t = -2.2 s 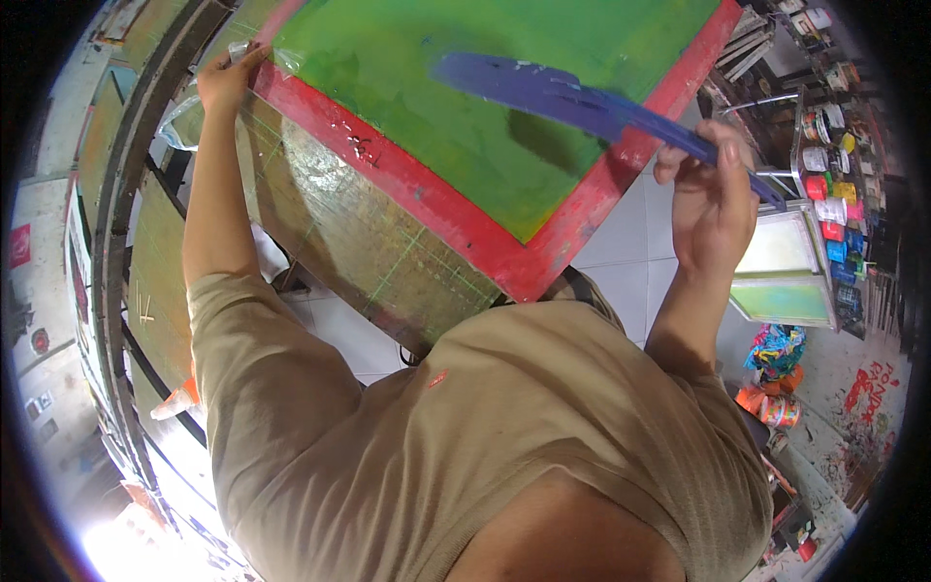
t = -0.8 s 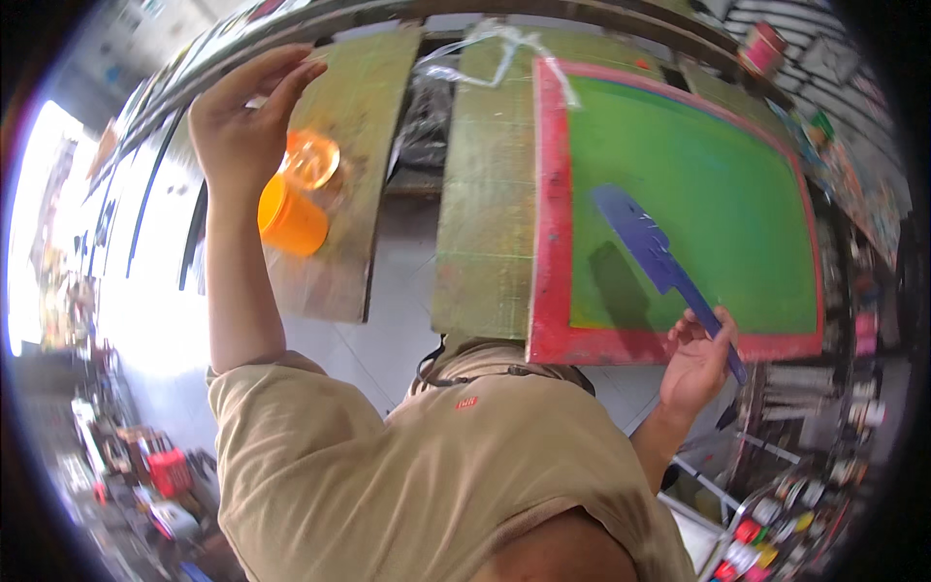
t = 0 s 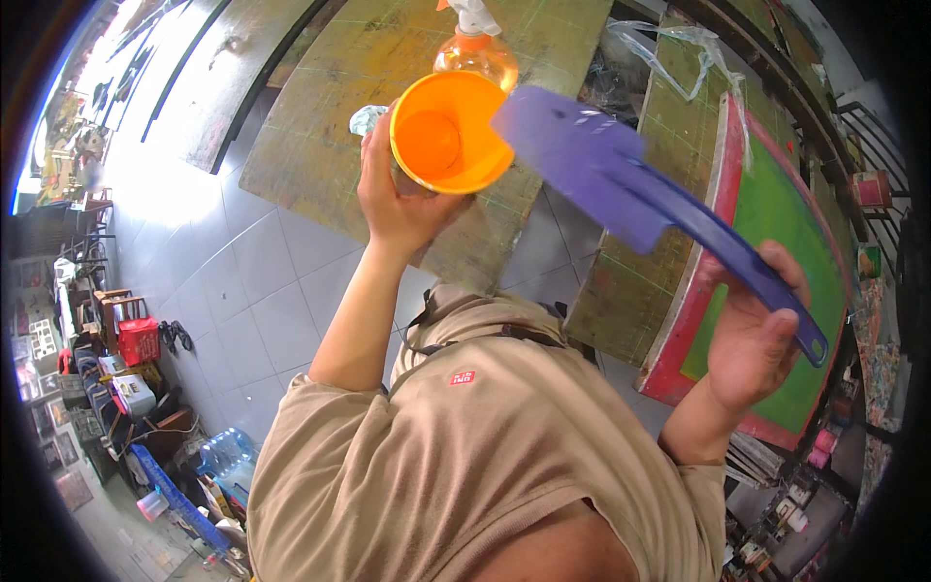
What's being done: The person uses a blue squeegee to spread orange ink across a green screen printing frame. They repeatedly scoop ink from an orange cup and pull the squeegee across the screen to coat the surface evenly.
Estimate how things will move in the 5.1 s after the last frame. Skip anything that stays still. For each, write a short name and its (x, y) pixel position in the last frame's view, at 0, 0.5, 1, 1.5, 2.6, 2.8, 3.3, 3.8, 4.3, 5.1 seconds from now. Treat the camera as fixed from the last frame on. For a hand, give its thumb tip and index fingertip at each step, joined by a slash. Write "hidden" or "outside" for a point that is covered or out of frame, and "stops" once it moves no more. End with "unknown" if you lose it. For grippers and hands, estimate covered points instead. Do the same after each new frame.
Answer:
blue plastic spatula: (655, 196) (505, 187) (548, 204) (537, 168) (760, 204) (788, 247) (780, 245) (787, 253) (775, 256) (774, 256)
orange plastic cup: (451, 132) (442, 140) (436, 135) (433, 125) (401, 131) (400, 128) (430, 136) stops
left hand: (472, 167)/(399, 109) (449, 162)/(393, 105) (447, 168)/(417, 119) (454, 166)/(363, 96) (430, 162)/(375, 118) (430, 158)/(371, 114) (488, 211)/(406, 173) (607, 240)/(606, 199) (743, 136)/(718, 112) (745, 132)/(734, 123)
right hand: (797, 326)/(757, 234) (497, 261)/(529, 191) (605, 235)/(588, 196) (652, 226)/(616, 187) (795, 307)/(792, 266) (807, 315)/(801, 287) (780, 255)/(788, 258) (783, 258)/(790, 264) (766, 271)/(777, 277) (762, 277)/(775, 281)

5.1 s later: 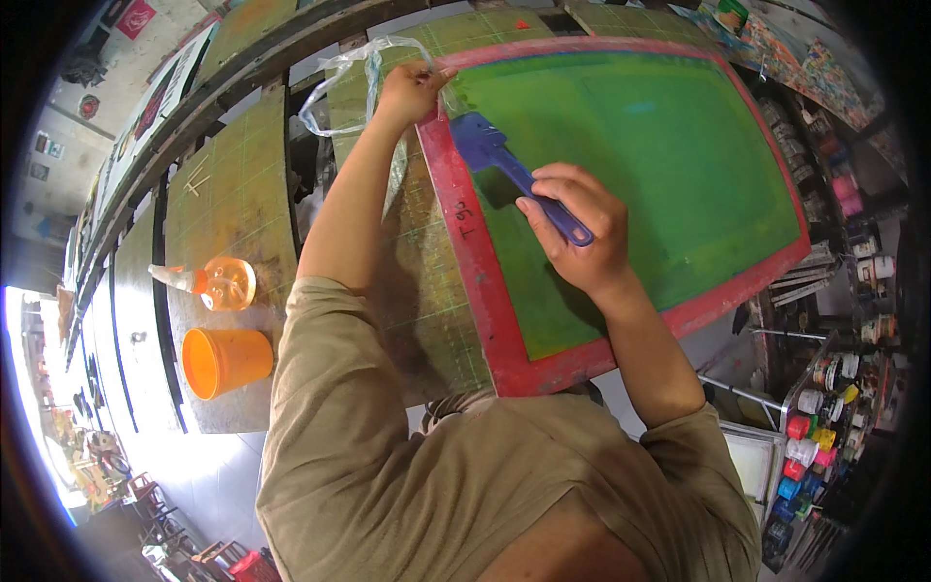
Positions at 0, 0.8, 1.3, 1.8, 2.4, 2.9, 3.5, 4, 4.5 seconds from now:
blue plastic spatula: (514, 170) (515, 169) (515, 160) (508, 148) (493, 147) (489, 147) (480, 145) stops
left hand: (449, 75)/(440, 79) (455, 74)/(448, 78) (452, 69)/(450, 70) (451, 65)/(449, 69) (450, 55)/(447, 60) (445, 51)/(442, 57) (447, 47)/(440, 55) (446, 43)/(433, 56) (443, 39)/(428, 55)
right hand: (524, 201)/(541, 189) (529, 202)/(548, 186) (531, 180)/(542, 171) (524, 167)/(537, 159) (508, 168)/(525, 159) (506, 168)/(517, 160) (492, 170)/(505, 161) stops

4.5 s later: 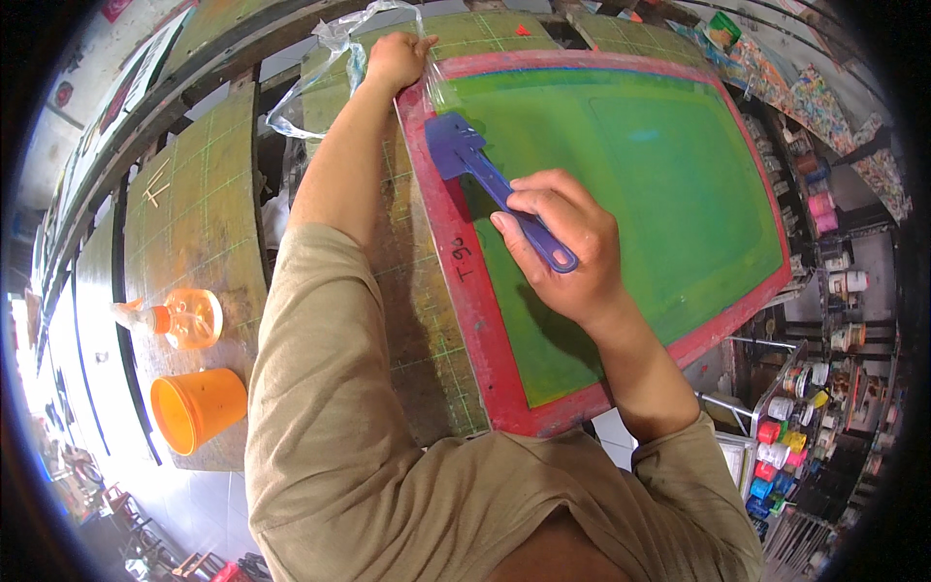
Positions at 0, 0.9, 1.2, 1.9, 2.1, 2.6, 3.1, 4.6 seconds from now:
blue plastic spatula: (490, 179) (499, 160) (485, 169) (497, 156) (488, 159) (491, 150) (498, 151) (267, 374)
orange plastic cup: (198, 407) (198, 407) (198, 407) (198, 407) (198, 407) (198, 407) (198, 407) (201, 379)
crumpled clear tape strip: (339, 38) (333, 31) (331, 31) (322, 33) (313, 36) (306, 44) (303, 49) (312, 64)
left hand: (437, 39)/(417, 55) (432, 39)/(413, 52) (423, 42)/(399, 53) (410, 36)/(387, 49) (400, 36)/(381, 47) (389, 35)/(376, 51) (378, 35)/(373, 50) (243, 398)/(176, 399)
right hand: (503, 216)/(518, 202) (509, 189)/(522, 180) (504, 193)/(515, 182) (502, 189)/(512, 180) (495, 194)/(505, 183) (501, 182)/(514, 172) (508, 181)/(517, 171) (376, 419)/(351, 392)

